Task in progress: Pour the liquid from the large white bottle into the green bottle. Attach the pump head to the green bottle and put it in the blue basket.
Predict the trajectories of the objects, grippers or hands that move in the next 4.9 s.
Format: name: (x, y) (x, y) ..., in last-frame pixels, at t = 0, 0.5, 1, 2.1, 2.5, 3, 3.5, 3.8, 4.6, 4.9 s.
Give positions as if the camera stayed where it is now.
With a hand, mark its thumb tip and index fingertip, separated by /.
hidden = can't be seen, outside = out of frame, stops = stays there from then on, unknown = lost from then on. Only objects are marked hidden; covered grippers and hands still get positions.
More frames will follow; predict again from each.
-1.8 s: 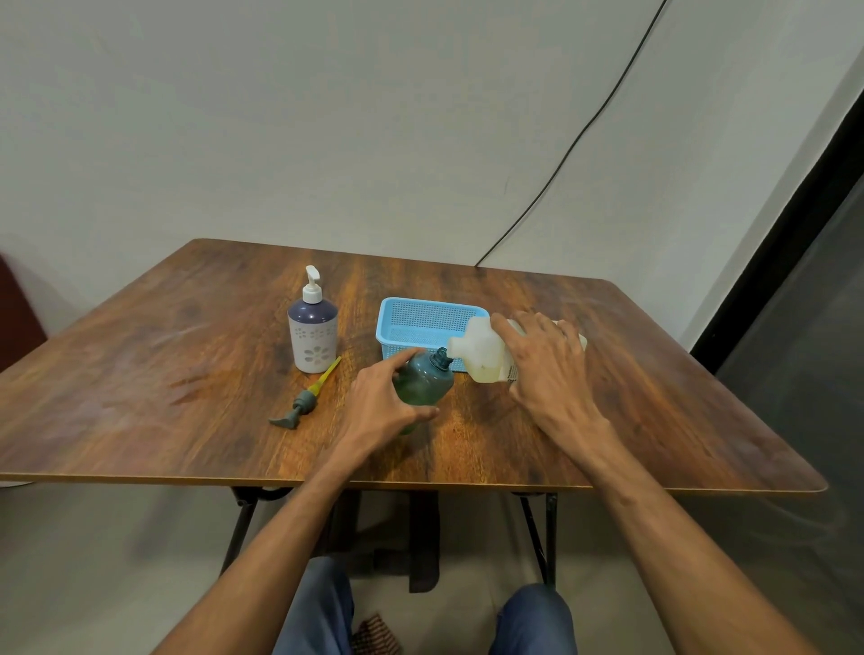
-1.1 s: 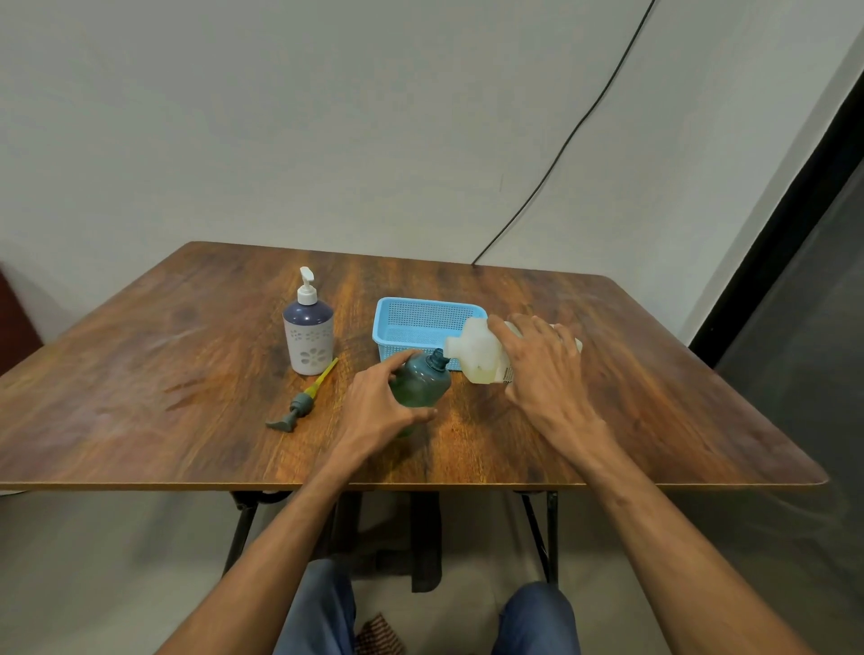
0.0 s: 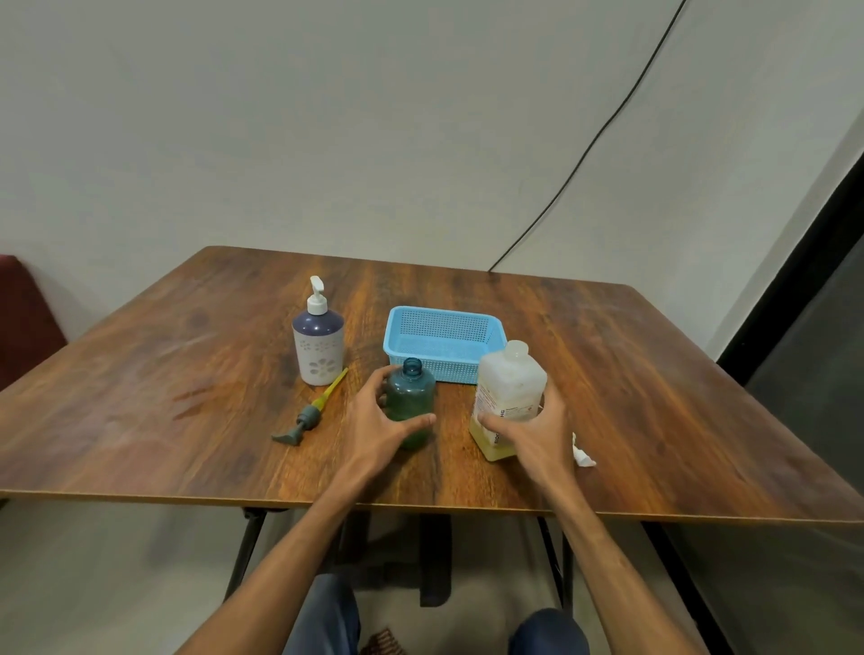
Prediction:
dark green pump head with yellow tube: (309, 415) (309, 415) hidden (305, 401) (320, 345) (352, 314) (404, 333) (411, 345) (418, 349) (420, 351)
left hand: (436, 417)/(404, 366) (441, 426)/(404, 366) (367, 397)/(350, 368) (321, 408)/(307, 391) (340, 350)/(330, 329) (377, 312)/(367, 301) (424, 343)/(412, 334) (431, 359)/(413, 345) (428, 368)/(408, 343) (416, 365)/(419, 347)
right hand: (477, 416)/(518, 370) (473, 427)/(522, 376) (502, 408)/(539, 390) (381, 424)/(429, 385) stops

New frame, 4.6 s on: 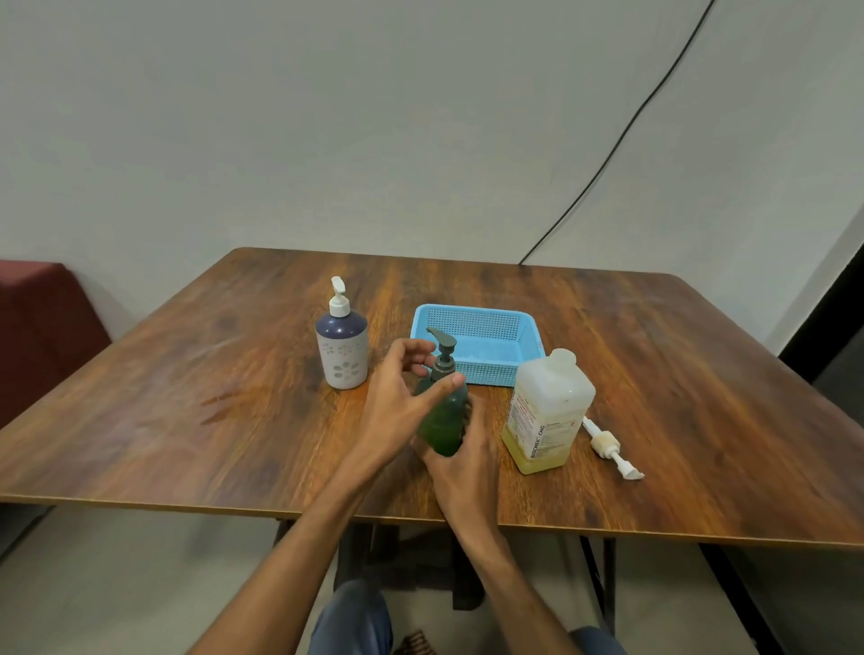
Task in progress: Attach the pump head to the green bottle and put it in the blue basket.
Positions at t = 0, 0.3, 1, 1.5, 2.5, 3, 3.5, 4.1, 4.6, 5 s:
left hand: (455, 373)/(433, 345) (442, 370)/(445, 350) (460, 377)/(439, 343) (454, 376)/(434, 337) (457, 372)/(428, 353) (459, 375)/(434, 351) (475, 375)/(442, 352) (458, 377)/(441, 355) (460, 376)/(441, 349) (451, 382)/(439, 352)

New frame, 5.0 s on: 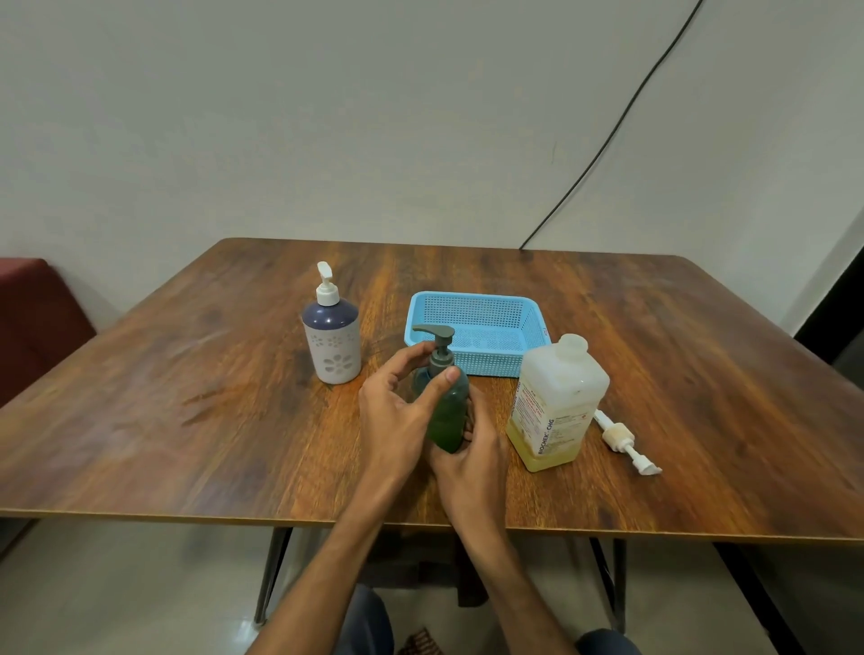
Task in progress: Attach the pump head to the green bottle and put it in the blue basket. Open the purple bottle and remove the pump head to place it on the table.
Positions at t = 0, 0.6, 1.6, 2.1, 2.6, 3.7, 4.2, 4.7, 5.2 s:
green bottle: (447, 411) (441, 405) (447, 297) (449, 314) stops
dark green pump head with yellow tube: (441, 344) (444, 345) (448, 245) (450, 270) stops
purple bottle: (332, 342) (332, 342) (332, 342) (332, 342) (332, 342) (361, 344) (398, 395) (403, 397) (410, 403)
white pump head with thin tube: (327, 285) (327, 285) (327, 285) (327, 285) (327, 285) (352, 284) (395, 338) (402, 342) (407, 341)
left hand: (450, 374)/(436, 342) (461, 432)/(438, 365) (474, 306)/(429, 281) (474, 324)/(430, 296) (455, 325)/(421, 288) (387, 343)/(343, 291) (426, 401)/(385, 341) (429, 387)/(396, 335) (402, 352)/(407, 333)
right hand: (419, 427)/(458, 377) (410, 446)/(449, 386) (409, 447)/(460, 384) (410, 448)/(457, 385) (412, 444)/(456, 388) (428, 433)/(453, 390) (444, 438)/(454, 385) (386, 433)/(423, 366) (390, 426)/(426, 369)

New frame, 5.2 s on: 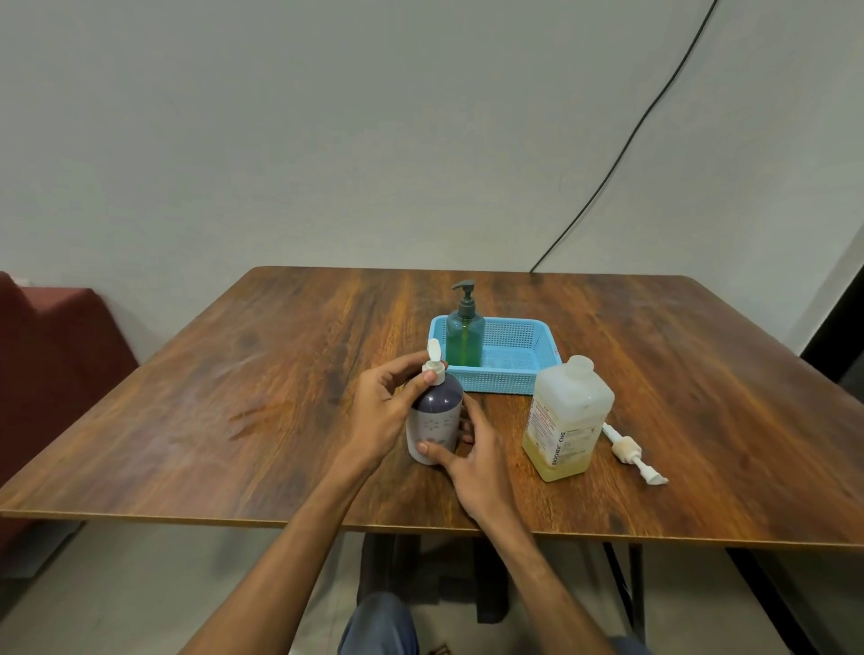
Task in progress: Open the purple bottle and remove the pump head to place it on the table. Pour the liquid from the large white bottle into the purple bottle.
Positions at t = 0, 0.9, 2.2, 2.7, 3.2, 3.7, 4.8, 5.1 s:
large white bottle: (567, 419) (567, 419) (567, 419) (567, 419) (567, 419) (567, 419) (568, 415) (547, 400)
white pump head with thin tube: (433, 363) (435, 363) (427, 344) (306, 311) (344, 421) (355, 422) (366, 428) (366, 428)
left hand: (429, 373)/(432, 355) (464, 379)/(443, 354) (445, 356)/(426, 344) (322, 315)/(297, 303) (358, 420)/(348, 413) (380, 421)/(346, 393) (476, 423)/(427, 370) (476, 423)/(424, 371)
right hand: (418, 440)/(449, 388) (421, 443)/(456, 387) (423, 444)/(458, 392) (423, 445)/(457, 394) (423, 445)/(459, 393) (422, 444)/(458, 394) (532, 430)/(589, 381) (516, 420)/(551, 364)

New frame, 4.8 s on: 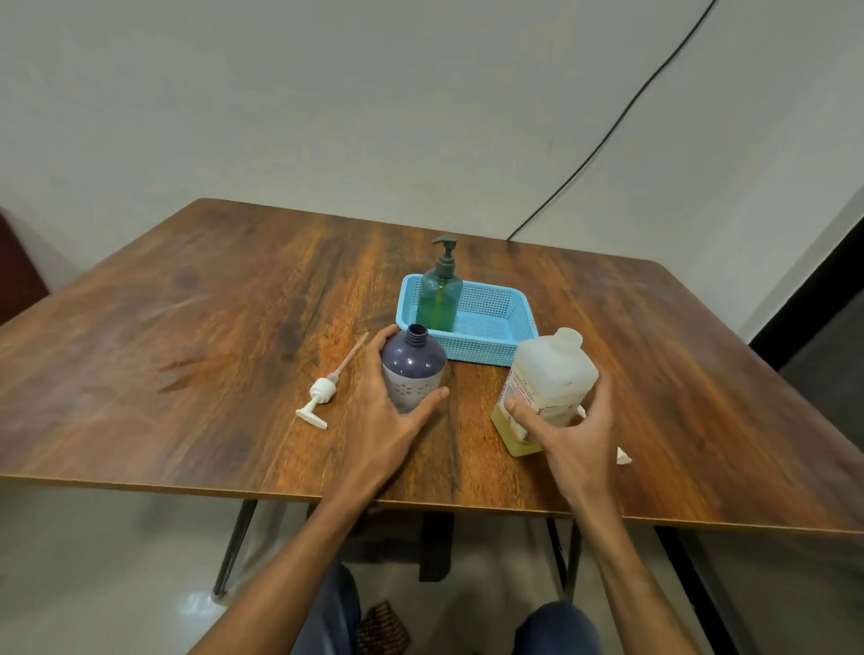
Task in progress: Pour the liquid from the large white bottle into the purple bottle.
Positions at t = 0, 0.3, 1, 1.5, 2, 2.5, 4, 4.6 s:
large white bottle: (545, 390) (526, 373) (486, 330) (477, 329) (477, 327) (475, 323) stops
right hand: (507, 404)/(571, 356) (493, 392)/(535, 334) (487, 359)/(487, 287) (485, 362)/(480, 289) (491, 362)/(480, 289) (491, 358)/(479, 289) (496, 358)/(478, 287) (489, 355)/(471, 282)

